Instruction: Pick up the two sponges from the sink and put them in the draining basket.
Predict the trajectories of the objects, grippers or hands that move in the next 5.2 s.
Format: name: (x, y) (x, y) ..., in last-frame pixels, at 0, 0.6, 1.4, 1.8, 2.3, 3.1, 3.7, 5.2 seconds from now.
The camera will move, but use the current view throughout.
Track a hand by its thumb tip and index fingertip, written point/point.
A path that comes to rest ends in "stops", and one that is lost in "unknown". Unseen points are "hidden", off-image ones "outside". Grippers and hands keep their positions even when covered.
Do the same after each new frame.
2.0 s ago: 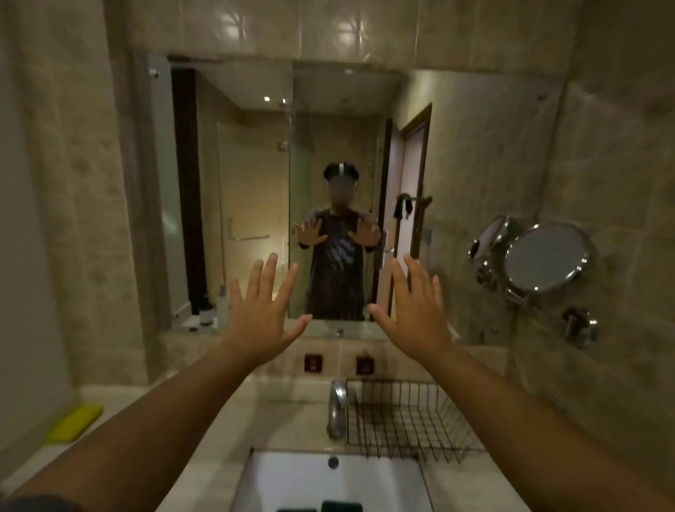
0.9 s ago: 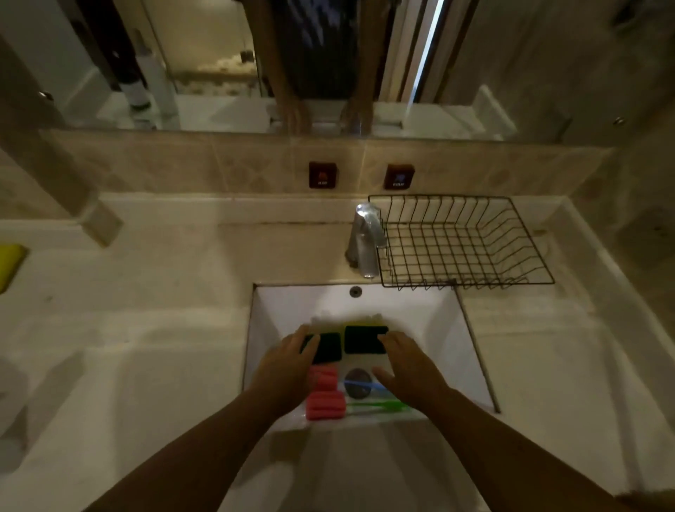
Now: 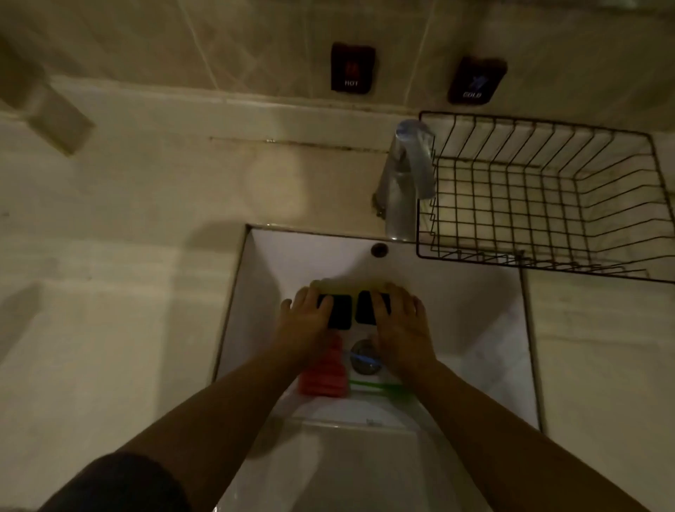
green and yellow sponge: (328, 309) (330, 312) (354, 317) (392, 315) (526, 247) (481, 184) (472, 170) (466, 172)
green and yellow sponge: (380, 306) (383, 315) (437, 326) (482, 329) (599, 245) (539, 184) (529, 175) (530, 179)
left hand: (330, 334)/(327, 302) (338, 334)/(340, 295) (366, 343)/(362, 290) (400, 343)/(398, 283) (533, 272)/(530, 212) (481, 201)/(488, 156) (471, 188)/(482, 147) (508, 194)/(506, 180)
right hand: (378, 341)/(378, 296) (375, 346)/(380, 304) (418, 348)/(435, 295) (459, 348)/(485, 289) (571, 268)/(610, 209) (519, 205)/(533, 171) (520, 197)/(525, 168) (543, 208)/(548, 194)

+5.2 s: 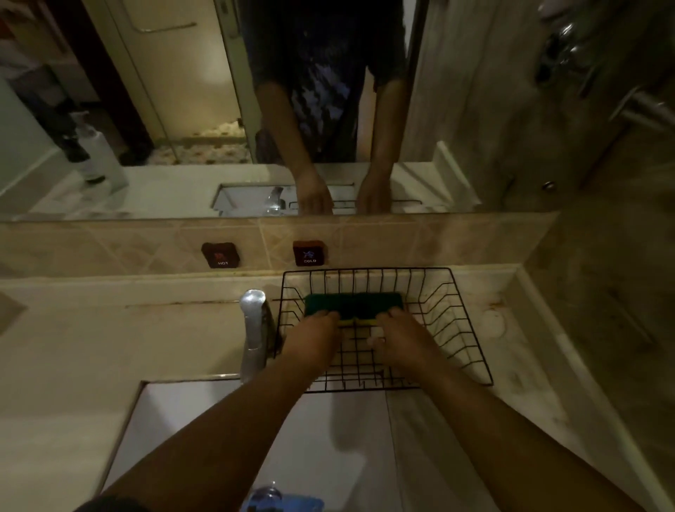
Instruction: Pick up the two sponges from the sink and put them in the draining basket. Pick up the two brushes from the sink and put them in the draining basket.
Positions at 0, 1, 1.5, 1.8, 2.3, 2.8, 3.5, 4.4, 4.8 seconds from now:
blue-handled brush with red foam head: (272, 502) (272, 502) (272, 502) (272, 502) (260, 502) (259, 489) (301, 440) (359, 326) (354, 337)
green-handled brush with red foam head: outside outside outside outside outside outside (296, 501) (361, 357) (360, 366)
left hand: (339, 330)/(340, 319) outside outside outside outside outside (294, 504)/(299, 508) (371, 346)/(370, 347) (380, 354)/(382, 353)
right hand: (370, 337)/(377, 324) outside outside outside/(296, 495) (283, 505)/(287, 485) (279, 496)/(280, 491) (332, 455)/(326, 456) (388, 327)/(383, 326) (381, 335)/(375, 334)

